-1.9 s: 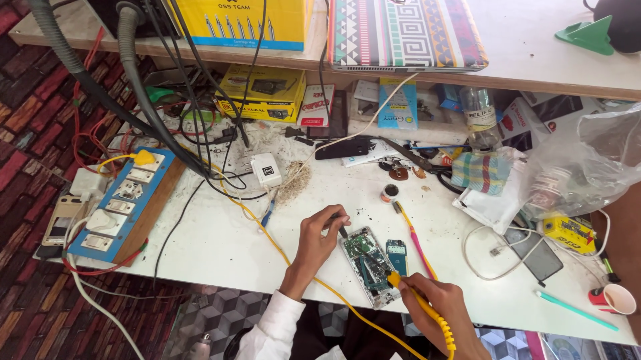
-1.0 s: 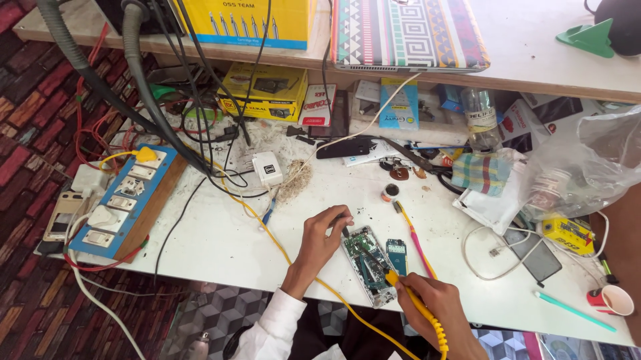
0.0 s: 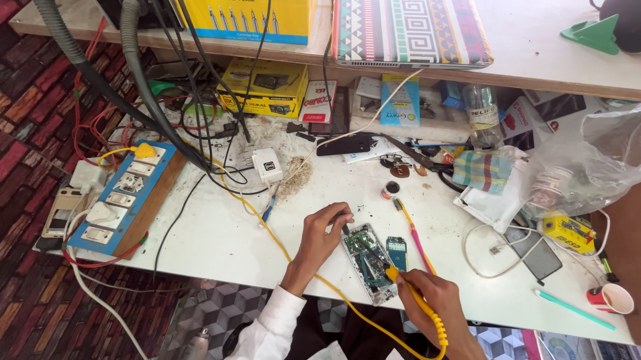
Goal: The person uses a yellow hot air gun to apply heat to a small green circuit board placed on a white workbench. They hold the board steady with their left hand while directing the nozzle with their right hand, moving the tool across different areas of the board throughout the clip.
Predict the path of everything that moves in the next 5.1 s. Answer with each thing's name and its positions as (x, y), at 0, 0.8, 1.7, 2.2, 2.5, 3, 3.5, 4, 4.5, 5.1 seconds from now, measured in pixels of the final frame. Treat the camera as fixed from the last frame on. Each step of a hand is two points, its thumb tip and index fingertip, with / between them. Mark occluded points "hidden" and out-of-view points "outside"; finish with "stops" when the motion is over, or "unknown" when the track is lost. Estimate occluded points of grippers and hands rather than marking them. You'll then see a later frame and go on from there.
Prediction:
yellow soldering iron: (409, 289) (408, 288) (419, 277) (425, 272) (423, 272) (422, 274) (419, 274) (417, 279) stops
right hand: (400, 281)/(402, 278) (397, 285)/(398, 279) (410, 275)/(408, 271) (420, 266)/(415, 271) (412, 275)/(411, 270) (415, 270)/(413, 277) (413, 269)/(412, 274) (411, 270)/(410, 275) (406, 277)/(405, 271) (408, 279)/(405, 275)

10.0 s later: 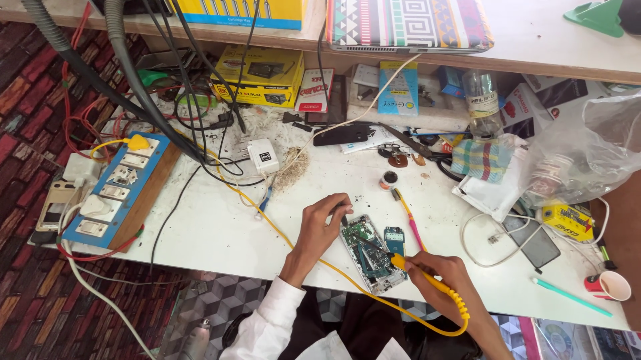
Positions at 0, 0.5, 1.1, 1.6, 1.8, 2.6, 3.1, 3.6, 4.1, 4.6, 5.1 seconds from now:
right hand: (410, 268)/(408, 266) (409, 264)/(407, 263) (412, 267)/(409, 265) (406, 271)/(405, 268) (405, 270)/(405, 270) (401, 276)/(400, 271) (403, 277)/(401, 273) (415, 270)/(414, 268) (423, 270)/(420, 270) stops

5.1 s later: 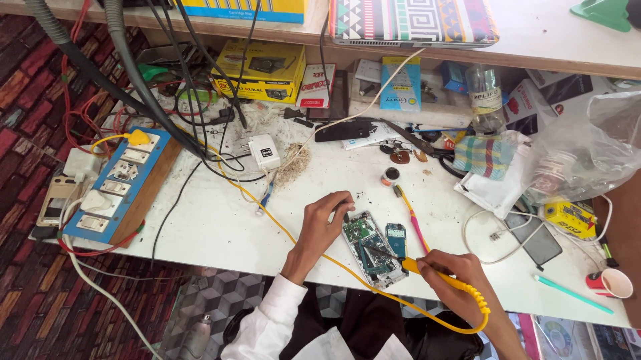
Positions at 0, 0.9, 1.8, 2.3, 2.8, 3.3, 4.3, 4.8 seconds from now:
right hand: (424, 270)/(420, 266) (425, 263)/(423, 260) (415, 259)/(413, 258) stops

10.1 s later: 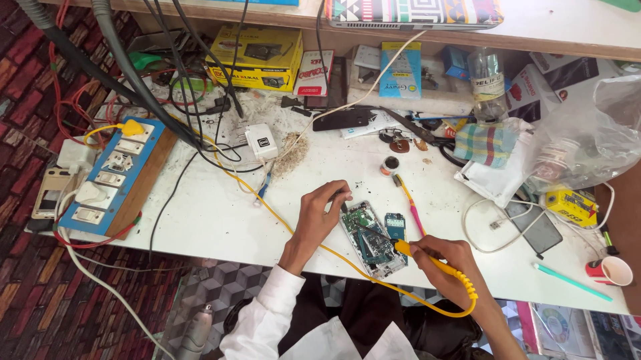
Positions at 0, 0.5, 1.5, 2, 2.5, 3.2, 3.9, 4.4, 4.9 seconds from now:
yellow soldering iron: (422, 256) (421, 256) (422, 257) (422, 258) (421, 257) (428, 253) (444, 288) (442, 291) (443, 293)
right hand: (413, 251)/(412, 250) (414, 253)/(411, 250) (417, 253)/(413, 250) (416, 254)/(413, 251) (415, 254)/(412, 253) (425, 248)/(420, 250) (446, 284)/(443, 284) (442, 288)/(442, 288) (443, 292)/(441, 290)

